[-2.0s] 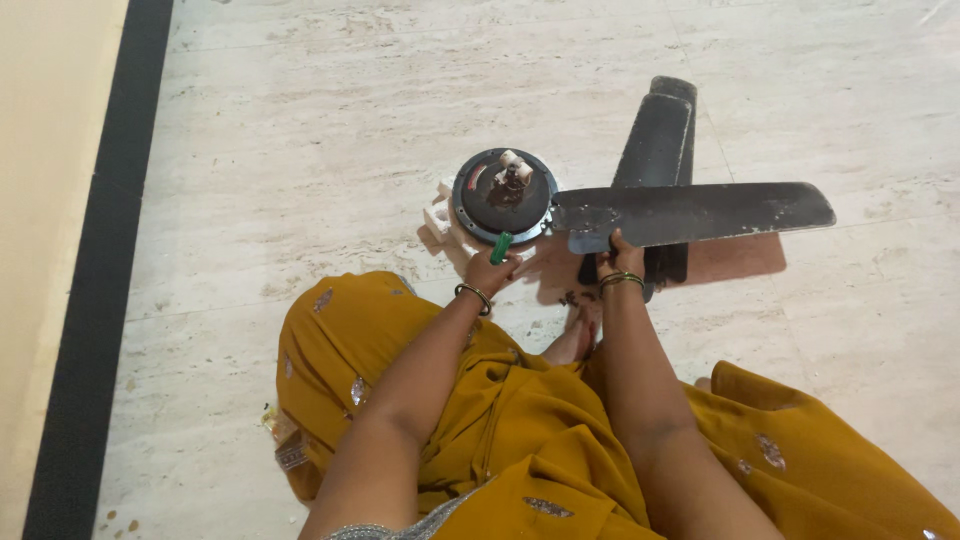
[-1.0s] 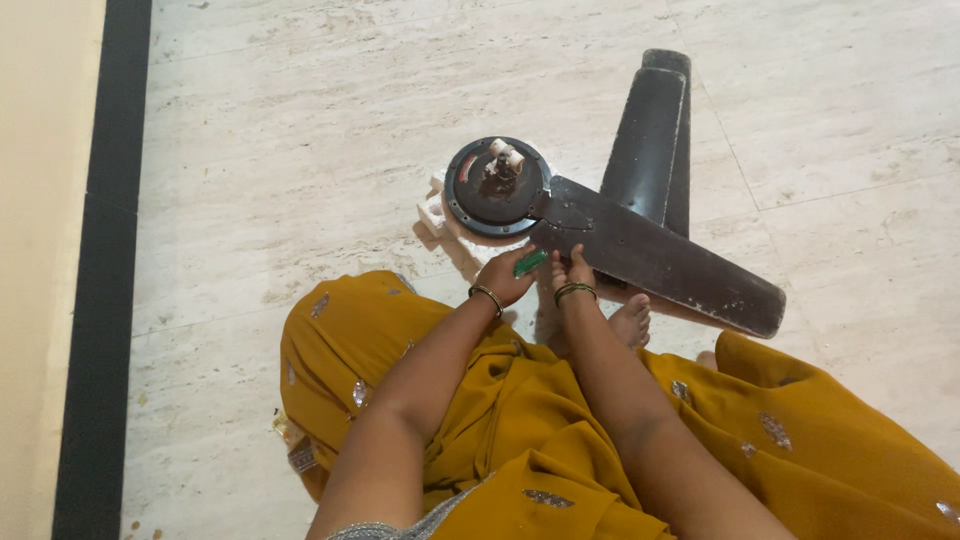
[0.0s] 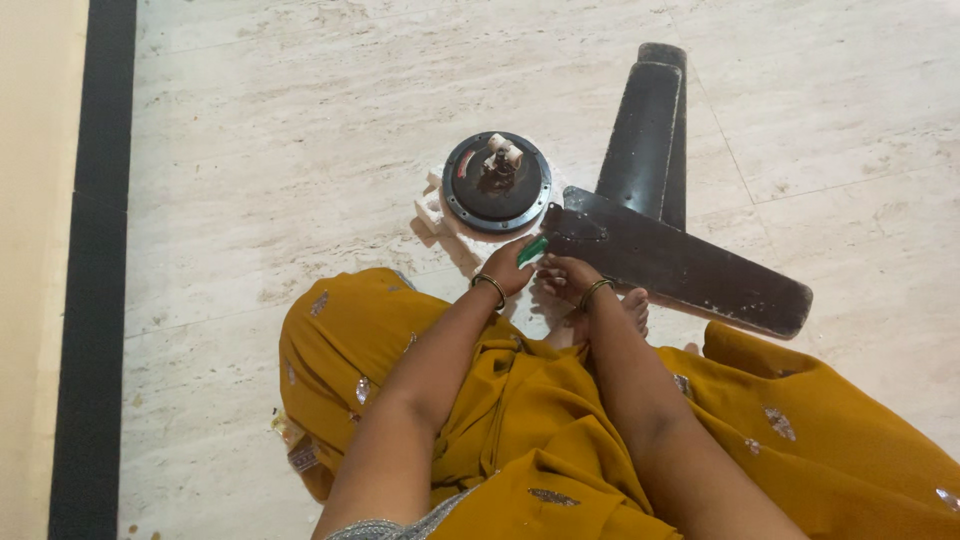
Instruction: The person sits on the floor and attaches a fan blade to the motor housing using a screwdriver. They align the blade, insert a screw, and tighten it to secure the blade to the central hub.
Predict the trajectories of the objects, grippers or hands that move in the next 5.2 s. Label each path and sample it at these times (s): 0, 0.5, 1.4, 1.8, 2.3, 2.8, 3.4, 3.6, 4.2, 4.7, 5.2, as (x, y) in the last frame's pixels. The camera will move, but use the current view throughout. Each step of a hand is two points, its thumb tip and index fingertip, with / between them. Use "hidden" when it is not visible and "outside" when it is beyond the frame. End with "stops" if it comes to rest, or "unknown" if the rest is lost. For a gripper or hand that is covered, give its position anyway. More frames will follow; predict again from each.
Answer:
green-handled screwdriver: (530, 252) (525, 251) (527, 302) (530, 332) (514, 339) stops
small screw: hidden hidden hidden hidden hidden hidden (581, 229) (581, 209) (555, 193) (539, 198) hidden
left hand: (535, 266)/(530, 236) (530, 263)/(522, 255) (509, 312)/(515, 300) (525, 327)/(523, 313) (514, 334)/(517, 321) (552, 263)/(540, 252) (544, 237)/(541, 234) (549, 242)/(543, 234) (558, 242)/(558, 236) (554, 243)/(554, 233) (546, 243)/(548, 231)
right hand: (549, 252)/(539, 262) (542, 272)/(538, 275) (568, 291)/(575, 282) (570, 297)/(573, 290) (550, 266)/(570, 267) (603, 233)/(602, 231) (591, 220)/(593, 219) (582, 206)/(584, 203) (556, 191)/(560, 185) (542, 190)/(541, 185) (536, 188)/(531, 186)

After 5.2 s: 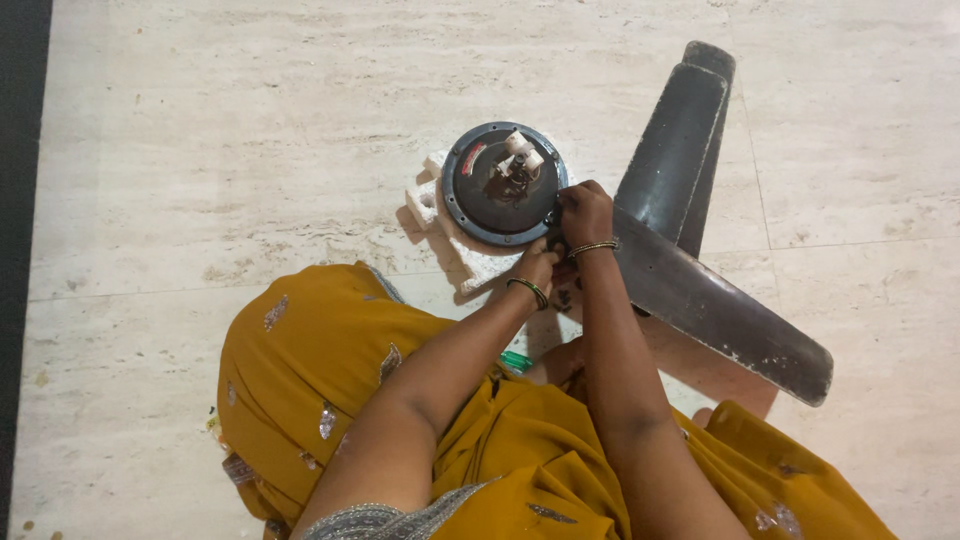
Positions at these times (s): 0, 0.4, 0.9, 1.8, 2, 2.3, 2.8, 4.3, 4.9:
dark fan blade: (690, 297) (666, 294) (670, 297) stops
green-handled screwdriver: (511, 360) (511, 360) (511, 360) (511, 360) (511, 360) (525, 362) (538, 350) (630, 200) (622, 197)
left hand: (561, 251)/(564, 239) (555, 253)/(558, 241) (549, 259)/(536, 250) (546, 241)/(547, 217) (541, 243)/(546, 221) (547, 244)/(552, 221) (547, 254)/(546, 230) (543, 244)/(547, 219) (542, 247)/(546, 220)
right hand: (567, 196)/(562, 193) (566, 197)/(559, 192) (567, 200)/(561, 196) (578, 211)/(579, 193) (577, 258)/(575, 245) (484, 333)/(486, 333) (500, 318)/(498, 309) (618, 187)/(645, 179) (608, 185)/(633, 176)

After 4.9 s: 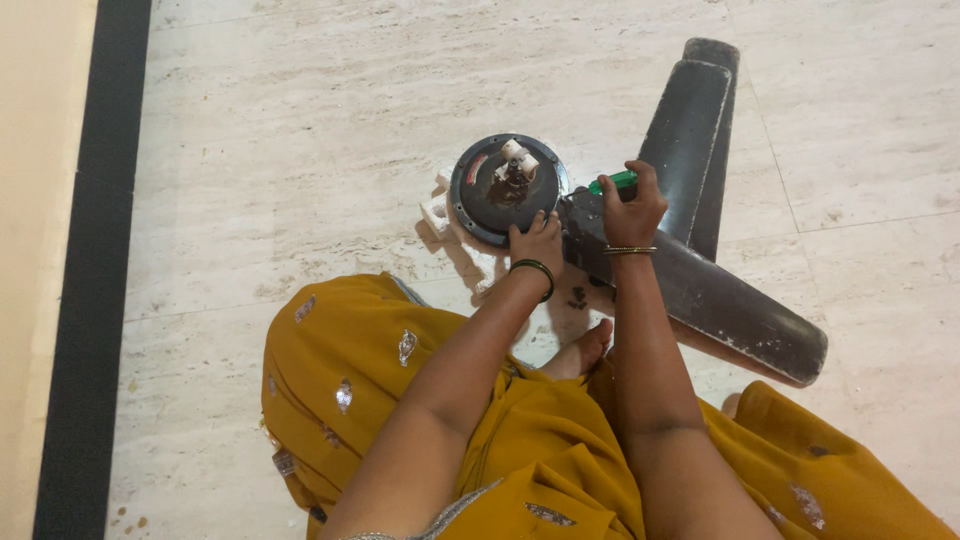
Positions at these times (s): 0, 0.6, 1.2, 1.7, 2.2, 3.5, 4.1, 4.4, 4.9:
green-handled screwdriver: (603, 185) (594, 184) (592, 183) (586, 189) (585, 191) (577, 192) stops
right hand: (601, 177)/(625, 166) (593, 177)/(612, 155) (585, 183)/(594, 169) (595, 184)/(599, 157) (591, 174)/(603, 173) (579, 178)/(592, 173) (589, 191)/(579, 181) (587, 199)/(573, 181) (571, 180)/(592, 171)

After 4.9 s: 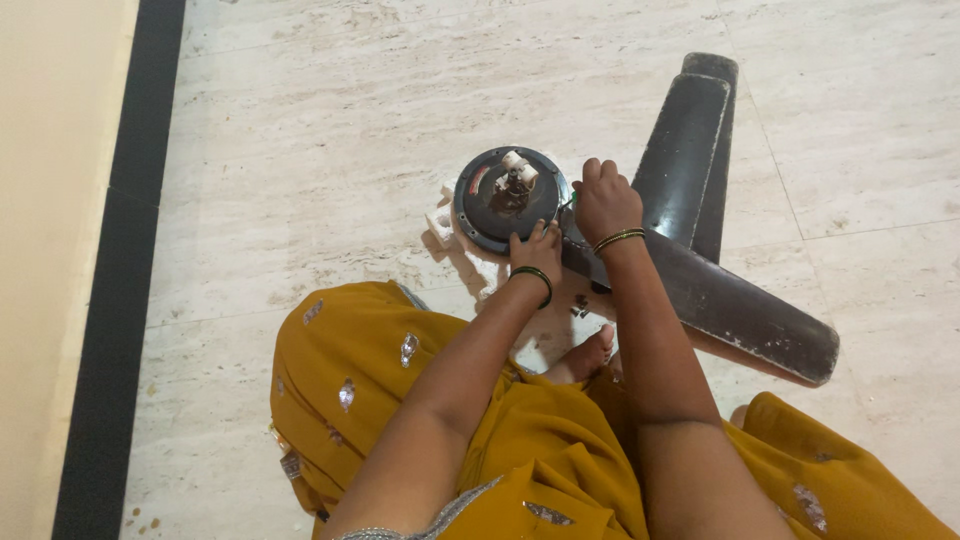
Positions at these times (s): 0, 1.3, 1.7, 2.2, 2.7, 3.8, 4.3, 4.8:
green-handled screwdriver: (573, 199) (602, 181) (590, 193) (582, 194) (568, 199) stops
right hand: (572, 188)/(592, 179) (612, 179)/(612, 168) (601, 190)/(598, 180) (593, 190)/(588, 182) (576, 195)/(572, 188) stops

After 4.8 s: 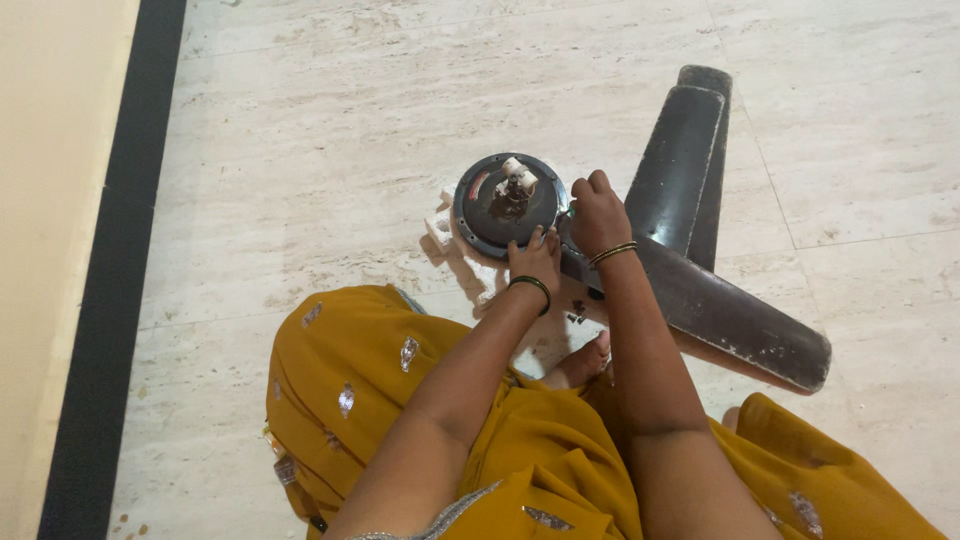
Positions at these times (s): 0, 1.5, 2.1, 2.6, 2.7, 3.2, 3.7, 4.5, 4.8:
green-handled screwdriver: (571, 208) (587, 246) (586, 258) (581, 256) (578, 261) (585, 265) (606, 215) (590, 204) (584, 204)
right hand: (578, 203)/(577, 196) (592, 214)/(590, 209) (567, 210)/(573, 211) (568, 211)/(574, 216) (566, 212)/(572, 218) (571, 217)/(572, 219) (617, 199)/(628, 186) (597, 192)/(602, 183) (595, 198)/(593, 184)

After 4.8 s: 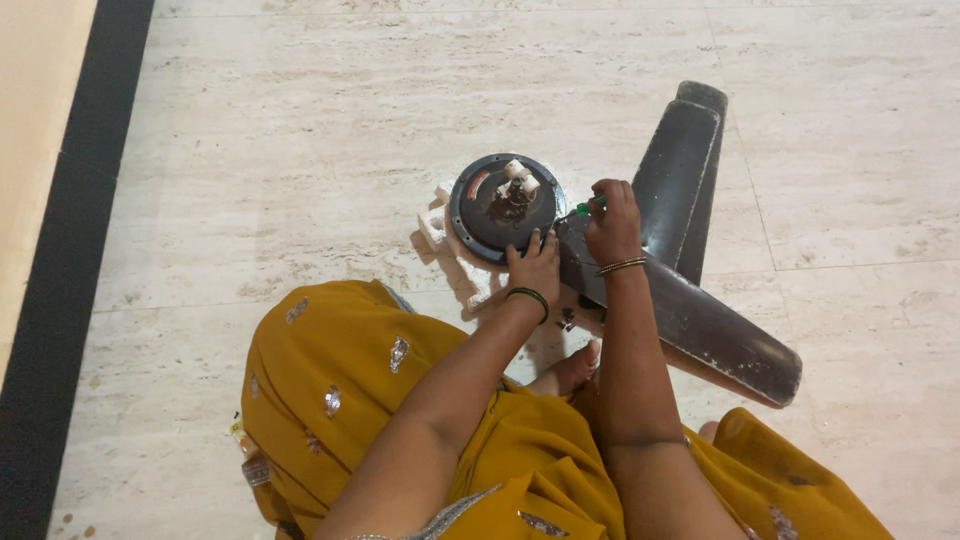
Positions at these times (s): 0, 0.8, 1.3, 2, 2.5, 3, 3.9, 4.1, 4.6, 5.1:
left hand: (551, 269)/(553, 240) (551, 267)/(553, 241) (551, 269)/(554, 239) (550, 267)/(553, 239) (550, 267)/(554, 237) (551, 265)/(555, 236) (552, 268)/(558, 240) (551, 270)/(557, 239) (551, 272)/(557, 241) (546, 288)/(561, 249)
right hand: (596, 204)/(596, 190) (602, 204)/(605, 192) (592, 204)/(593, 190) (611, 205)/(617, 195) (604, 209)/(609, 199) (597, 210)/(600, 199) (587, 207)/(576, 202) stops

